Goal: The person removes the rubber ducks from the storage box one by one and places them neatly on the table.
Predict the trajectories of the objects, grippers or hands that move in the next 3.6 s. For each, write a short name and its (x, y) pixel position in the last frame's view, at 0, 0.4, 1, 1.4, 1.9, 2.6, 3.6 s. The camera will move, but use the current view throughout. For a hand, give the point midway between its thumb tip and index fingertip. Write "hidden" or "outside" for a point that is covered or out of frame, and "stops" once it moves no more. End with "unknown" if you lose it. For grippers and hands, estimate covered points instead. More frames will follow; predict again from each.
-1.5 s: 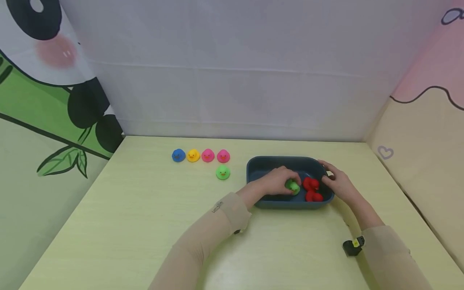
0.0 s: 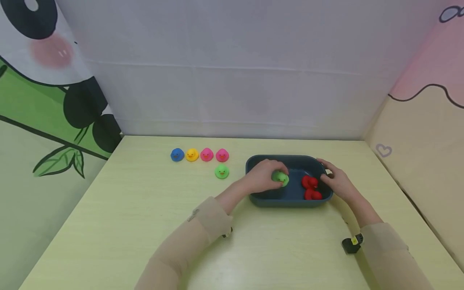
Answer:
green rubber duck: (281, 179) (280, 177) (275, 173) (270, 170) (258, 169) (233, 162) (209, 160)
left hand: (278, 179) (277, 177) (272, 174) (267, 171) (256, 171) (229, 163) (204, 159)

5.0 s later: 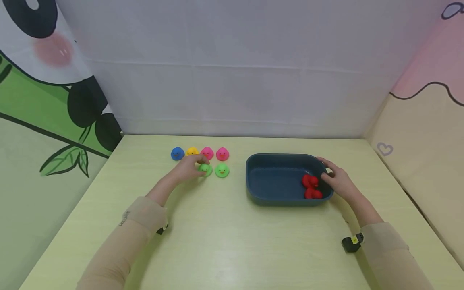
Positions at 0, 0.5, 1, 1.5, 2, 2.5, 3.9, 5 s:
left hand: (202, 169) (201, 167) (205, 164) (219, 164) (238, 165) (257, 165) (300, 181) (309, 194)

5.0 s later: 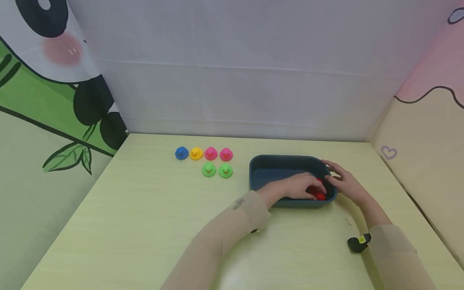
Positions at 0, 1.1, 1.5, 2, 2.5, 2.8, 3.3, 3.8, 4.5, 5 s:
red rubber duck: (318, 194) (307, 192) (304, 189) (304, 188) (303, 187) (302, 187) (298, 187) (293, 185) (287, 179) (277, 174)
left hand: (313, 196) (302, 189) (300, 190) (301, 191) (300, 189) (299, 187) (293, 186) (289, 183) (281, 178) (271, 173)

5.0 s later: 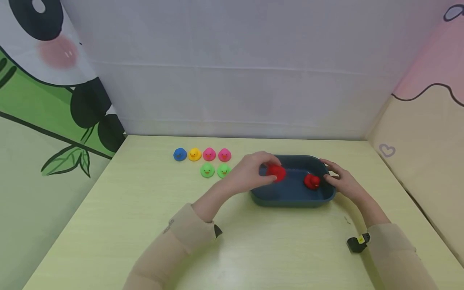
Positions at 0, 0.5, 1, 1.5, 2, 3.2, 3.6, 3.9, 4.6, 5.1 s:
red rubber duck: (276, 173) (265, 170) (245, 167) (211, 167) (194, 167) (188, 172) stops
left hand: (271, 173) (258, 170) (237, 168) (205, 167) (188, 165) (185, 170) (185, 171) (185, 170) (186, 166) (197, 162)

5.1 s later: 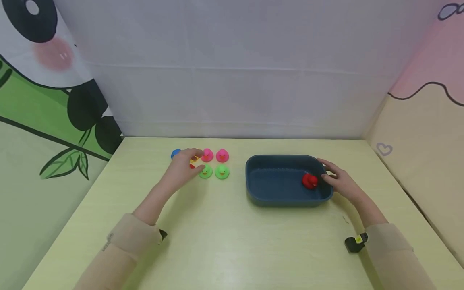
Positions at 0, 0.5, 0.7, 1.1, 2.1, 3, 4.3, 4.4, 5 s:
left hand: (198, 160) (216, 156) (226, 155) (251, 155) (297, 168) (303, 177) (301, 186) stops

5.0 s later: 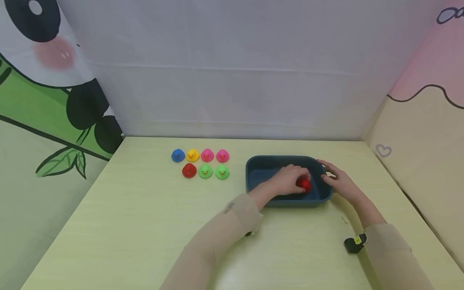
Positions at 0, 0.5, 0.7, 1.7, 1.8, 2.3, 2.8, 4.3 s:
red rubber duck: (304, 185) (296, 183) (295, 183) (270, 171) (266, 169) (246, 162) (216, 158) (174, 167)
left hand: (300, 185) (292, 183) (291, 182) (265, 171) (261, 169) (240, 163) (209, 158) (169, 165)

